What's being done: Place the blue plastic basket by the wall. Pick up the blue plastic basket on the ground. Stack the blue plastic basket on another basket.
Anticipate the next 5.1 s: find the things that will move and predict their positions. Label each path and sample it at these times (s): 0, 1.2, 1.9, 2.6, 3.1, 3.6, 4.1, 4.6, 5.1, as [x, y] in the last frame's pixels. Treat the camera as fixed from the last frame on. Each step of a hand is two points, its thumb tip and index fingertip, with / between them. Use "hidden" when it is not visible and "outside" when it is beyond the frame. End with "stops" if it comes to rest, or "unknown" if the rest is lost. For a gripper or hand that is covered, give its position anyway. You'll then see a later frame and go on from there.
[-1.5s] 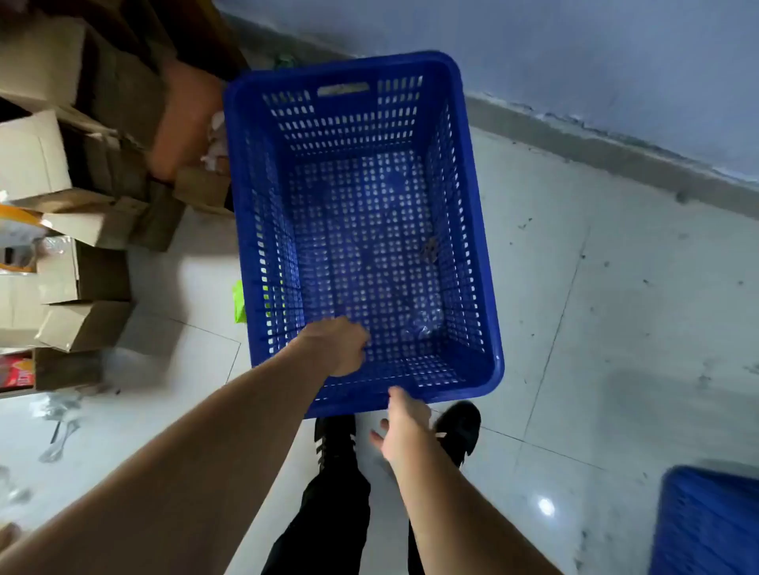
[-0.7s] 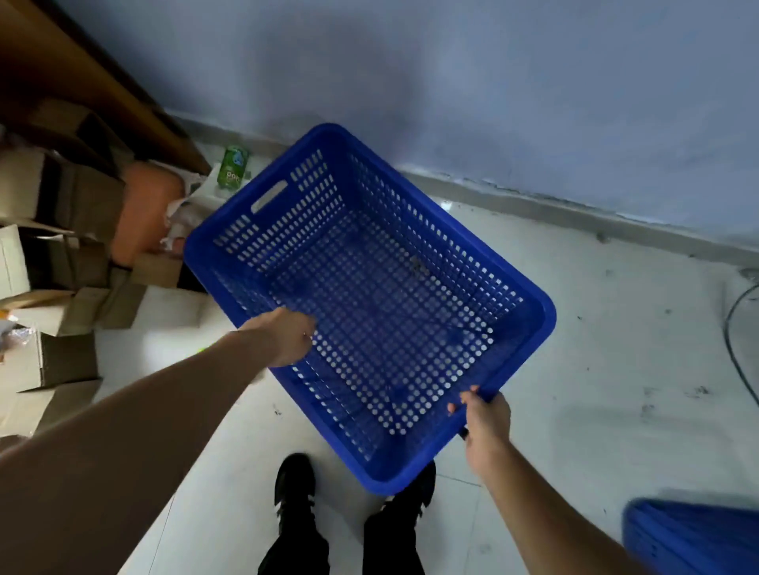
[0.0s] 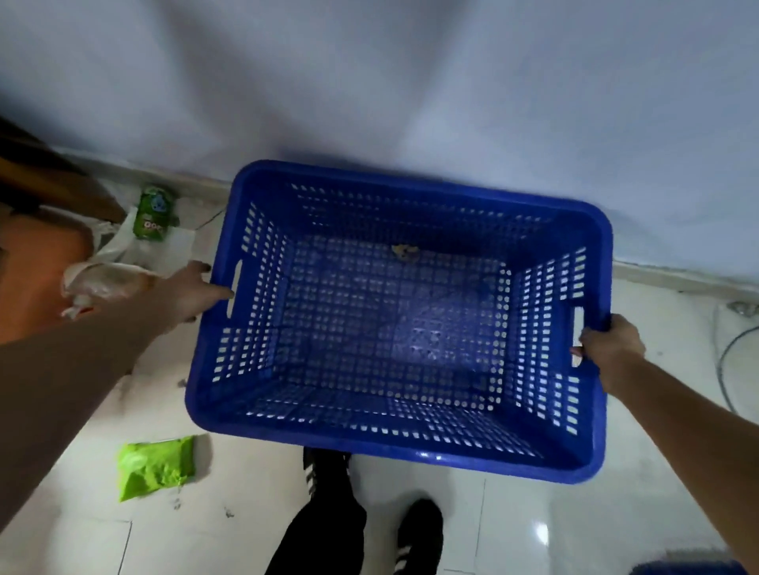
blue plastic basket: [401, 320] [341, 259] stops
blue plastic basket: [688, 568] [688, 568] [688, 568] [688, 568] outside outside outside outside outside
left hand: [235, 294]/[208, 272] outside/[752, 487] outside outside outside outside outside unknown
right hand: [591, 337]/[585, 329] outside outside outside outside outside outside unknown

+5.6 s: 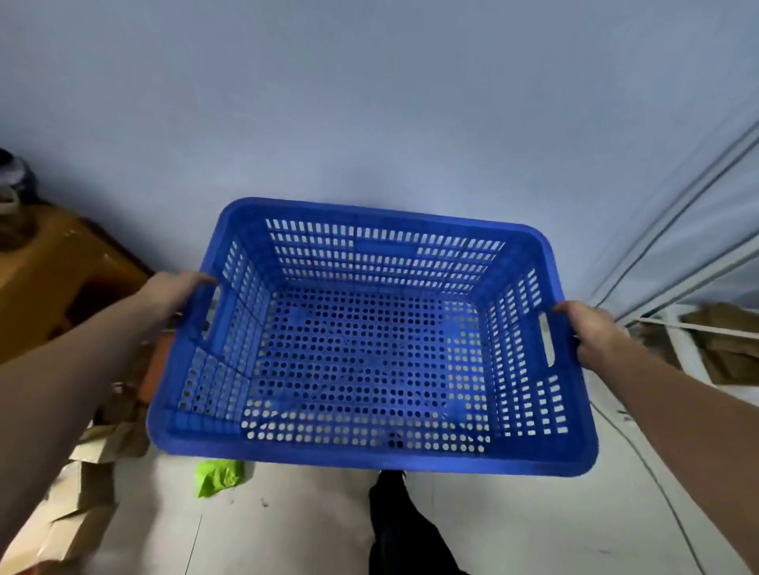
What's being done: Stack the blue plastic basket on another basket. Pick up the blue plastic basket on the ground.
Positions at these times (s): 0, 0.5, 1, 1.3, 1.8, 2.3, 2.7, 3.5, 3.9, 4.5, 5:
blue plastic basket: [375, 341] [355, 300] [352, 300] [350, 302] [343, 300] [338, 320] stops
left hand: [218, 280]/[212, 291] [249, 272]/[240, 277] [254, 284]/[250, 284] [245, 302]/[247, 296] [241, 290]/[236, 291] [335, 189]/[332, 196] [580, 153]/[570, 172] unknown
right hand: [547, 309]/[552, 315] [481, 292]/[489, 293] [459, 292]/[473, 301] [458, 292]/[471, 294] [451, 295]/[464, 295] [471, 218]/[472, 216] [654, 197]/[646, 194] unknown

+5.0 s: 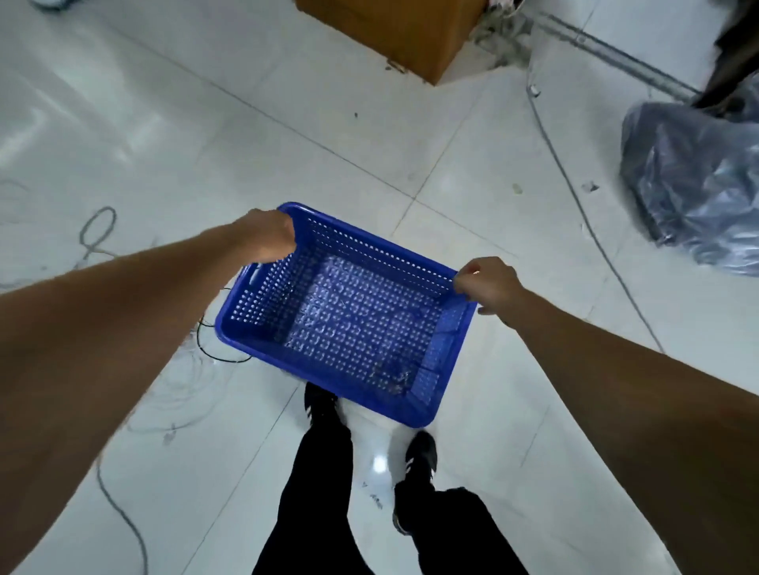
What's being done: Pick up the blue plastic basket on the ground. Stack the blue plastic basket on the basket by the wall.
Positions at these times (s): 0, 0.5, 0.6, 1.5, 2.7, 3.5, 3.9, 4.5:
blue plastic basket: [350, 315] [374, 321] [378, 325] [362, 294] outside outside outside outside
left hand: [282, 239]/[283, 243] [256, 267]/[244, 256] [260, 269]/[248, 257] [211, 264]/[199, 256] unknown
right hand: [464, 282]/[460, 286] [453, 335]/[473, 338] [444, 342]/[452, 342] [503, 266]/[500, 259] outside unknown

